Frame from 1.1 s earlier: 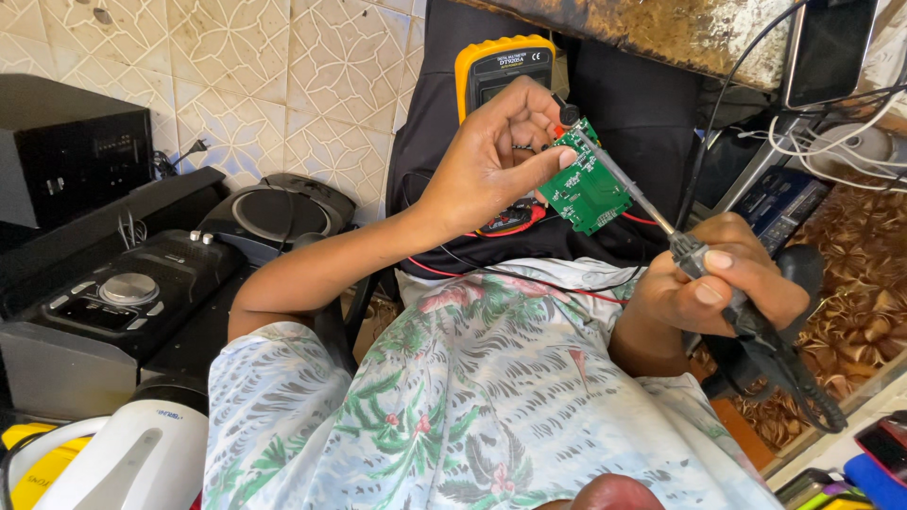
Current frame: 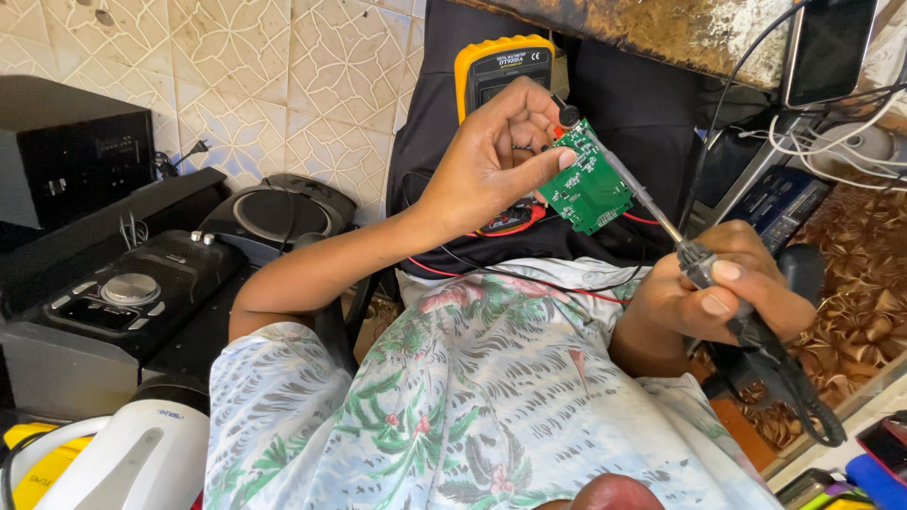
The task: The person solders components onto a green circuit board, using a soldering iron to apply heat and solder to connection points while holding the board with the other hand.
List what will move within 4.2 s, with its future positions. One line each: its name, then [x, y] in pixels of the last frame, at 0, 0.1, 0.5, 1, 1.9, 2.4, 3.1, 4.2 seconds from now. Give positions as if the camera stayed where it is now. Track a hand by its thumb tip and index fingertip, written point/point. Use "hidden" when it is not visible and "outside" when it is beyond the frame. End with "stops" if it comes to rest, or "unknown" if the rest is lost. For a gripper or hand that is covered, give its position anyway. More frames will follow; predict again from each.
green circuit board: [585, 180] [586, 180] [586, 180] [586, 181] [588, 184] [582, 189] [595, 174] [512, 136]
soldering iron: [704, 269] [705, 269] [705, 267] [705, 265] [755, 292] [754, 264] [705, 212] [698, 219]
left hand: [575, 153]/[554, 136] [575, 154]/[556, 136] [575, 156]/[558, 136] [574, 158]/[558, 136] [577, 165]/[563, 139] [571, 179]/[557, 139] [549, 267]/[548, 280] [541, 221]/[529, 176]
right hand: [732, 298]/[735, 276] [732, 297]/[734, 274] [728, 295]/[732, 270] [728, 291]/[732, 268] [780, 344]/[777, 309] [751, 316]/[782, 280] [636, 255]/[688, 214] [642, 262]/[672, 225]

